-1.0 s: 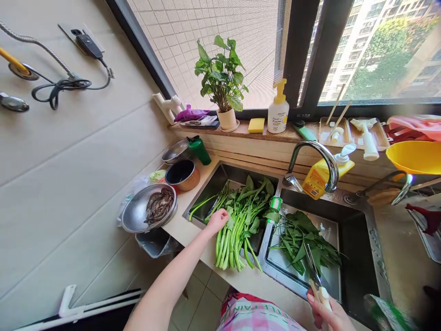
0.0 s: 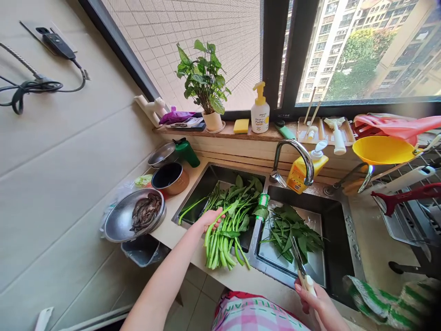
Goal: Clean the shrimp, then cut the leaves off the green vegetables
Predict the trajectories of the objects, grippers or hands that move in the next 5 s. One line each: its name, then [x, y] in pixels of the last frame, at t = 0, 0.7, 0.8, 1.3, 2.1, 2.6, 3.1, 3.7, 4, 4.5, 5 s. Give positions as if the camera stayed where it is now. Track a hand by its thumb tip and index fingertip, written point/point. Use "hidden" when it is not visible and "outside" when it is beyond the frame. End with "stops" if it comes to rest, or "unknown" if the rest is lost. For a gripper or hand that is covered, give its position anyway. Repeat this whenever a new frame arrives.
white-handled kitchen scissors: [304, 275] [285, 279] [280, 275] [272, 274] [311, 255] [304, 286] [305, 283] [306, 291] [306, 291] [302, 286] [294, 281]
branching water spinach stalk: [224, 212] [218, 200] [218, 201] [225, 194] [257, 195] [269, 198] [271, 211] [276, 214] [278, 214] [265, 223] [274, 234]
left hand: [226, 208]/[224, 218] [216, 210]/[221, 213] [217, 211]/[222, 213] [224, 213]/[230, 214] [260, 215]/[265, 218] [271, 212]/[275, 214] [280, 238]/[277, 231] [287, 253]/[283, 245] [288, 253]/[285, 247] [258, 243]/[260, 238] [266, 252]/[265, 249]
right hand: [295, 282]/[296, 289] [278, 291]/[283, 294] [273, 287]/[278, 291] [266, 288]/[268, 286] [298, 256]/[301, 256] [300, 302]/[308, 302] [304, 302]/[311, 304] [306, 309]/[314, 314] [304, 305]/[314, 314] [295, 297]/[300, 300] [287, 291]/[291, 296]

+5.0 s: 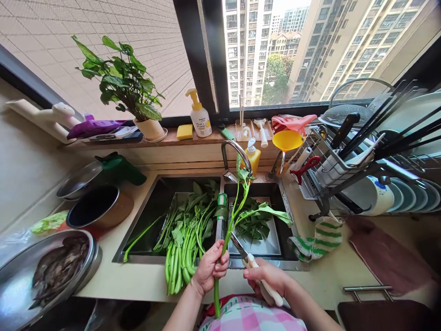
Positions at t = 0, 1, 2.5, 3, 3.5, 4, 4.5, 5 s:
white-handled kitchen scissors: [249, 262] [258, 257] [261, 251] [263, 248] [264, 258] [260, 257] [265, 252] hidden
branching water spinach stalk: [230, 227] [229, 229] [234, 241] [237, 244] [234, 236] [238, 238] [214, 246] [148, 229]
left hand: [224, 247]/[224, 246] [218, 252]/[216, 251] [216, 268]/[216, 263] [219, 271]/[221, 264] [222, 261]/[219, 256] [227, 261]/[224, 256] [214, 248]/[212, 246] [153, 227]/[151, 225]
right hand: [244, 274]/[249, 276] [248, 263]/[256, 270] [252, 257]/[261, 261] [255, 256]/[264, 258] [257, 268]/[264, 270] [252, 264]/[259, 265] [256, 260]/[264, 265] unknown

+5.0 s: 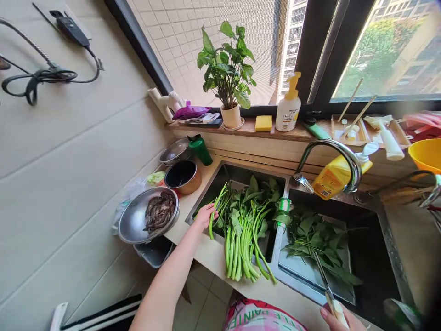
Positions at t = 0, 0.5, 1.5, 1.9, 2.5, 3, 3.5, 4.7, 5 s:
white-handled kitchen scissors: hidden hidden [325, 288] [319, 283] [310, 270] [286, 304] [168, 324] [151, 276] [155, 272]
thin yellowish water spinach stalk: hidden hidden [232, 209] [230, 218] [220, 210] [182, 265] outside [116, 267] [128, 255]
left hand: [218, 207]/[216, 205] [235, 210]/[234, 210] [253, 235]/[246, 229] [271, 237]/[264, 229] [261, 238]/[252, 221] [213, 272]/[202, 255] outside [134, 268]/[135, 260] [145, 263]/[144, 253]

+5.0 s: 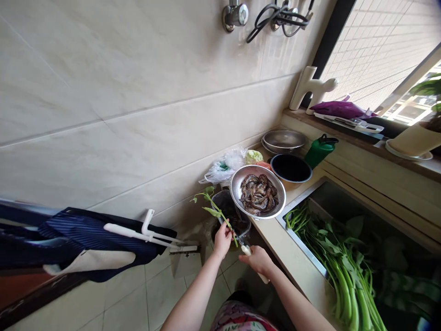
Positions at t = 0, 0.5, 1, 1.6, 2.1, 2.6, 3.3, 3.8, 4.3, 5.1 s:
white-handled kitchen scissors: [245, 248] [246, 244] [250, 248] [282, 300] outside hidden outside outside outside outside
thin yellowish water spinach stalk: [220, 212] [223, 212] [232, 213] [216, 248] outside outside outside outside outside outside
left hand: [234, 231]/[230, 219] [237, 233]/[232, 220] [235, 239]/[236, 227] [232, 301]/[232, 300] outside outside outside outside outside outside
right hand: [240, 257]/[248, 259] [240, 249]/[246, 258] [244, 253]/[250, 257] [278, 316]/[281, 316] outside unknown

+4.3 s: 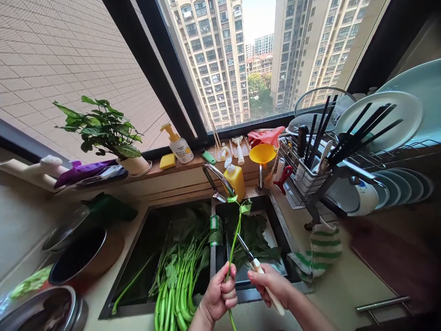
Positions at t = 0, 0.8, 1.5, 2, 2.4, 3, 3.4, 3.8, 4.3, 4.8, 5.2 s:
white-handled kitchen scissors: [256, 265] [259, 269] [263, 275] [248, 286] [233, 296] [246, 286] [265, 280] [254, 274] [253, 291] stops
thin yellowish water spinach stalk: [234, 245] [229, 253] [191, 280] [140, 256] [156, 246] hidden hidden hidden hidden hidden hidden
thick leafy water spinach stalk: hidden hidden hidden hidden hidden [185, 262] [173, 256] [142, 266] [204, 252] [219, 250] [218, 251]
left hand: [227, 263]/[233, 274] [222, 274]/[228, 283] [192, 280]/[195, 279] [145, 256]/[146, 257] [156, 258]/[156, 254] [199, 277]/[195, 275] [174, 259]/[175, 268] [134, 283]/[141, 277] [206, 276]/[204, 271] [222, 282]/[220, 277] [218, 286]/[217, 277]
right hand: [247, 272]/[254, 280] [250, 275]/[256, 280] [253, 281]/[264, 294] unknown

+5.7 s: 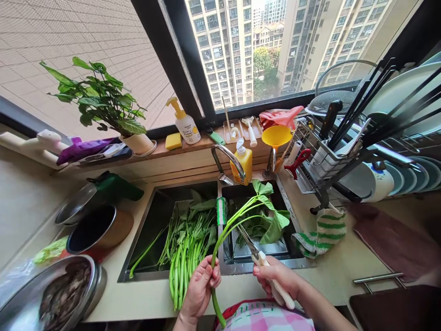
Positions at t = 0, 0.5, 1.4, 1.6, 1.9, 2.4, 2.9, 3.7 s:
white-handled kitchen scissors: [259, 258] [259, 255] [268, 255] [269, 255] [272, 255] [272, 256] [270, 256] [261, 256]
thick leafy water spinach stalk: [223, 234] [228, 236] [231, 241] [234, 244] [239, 247] [241, 246] [242, 247] [233, 242]
left hand: [212, 264]/[217, 262] [218, 261]/[223, 260] [218, 270]/[218, 263] [222, 272]/[223, 265] [226, 274]/[228, 265] [225, 278]/[227, 266] [230, 277]/[231, 268] [221, 274]/[223, 270]
right hand: [255, 271]/[258, 273] [253, 265]/[258, 272] [260, 265]/[269, 269] [261, 265]/[271, 267] [264, 265]/[273, 267] [264, 263]/[274, 266] [261, 260]/[270, 268] [255, 260]/[256, 269]

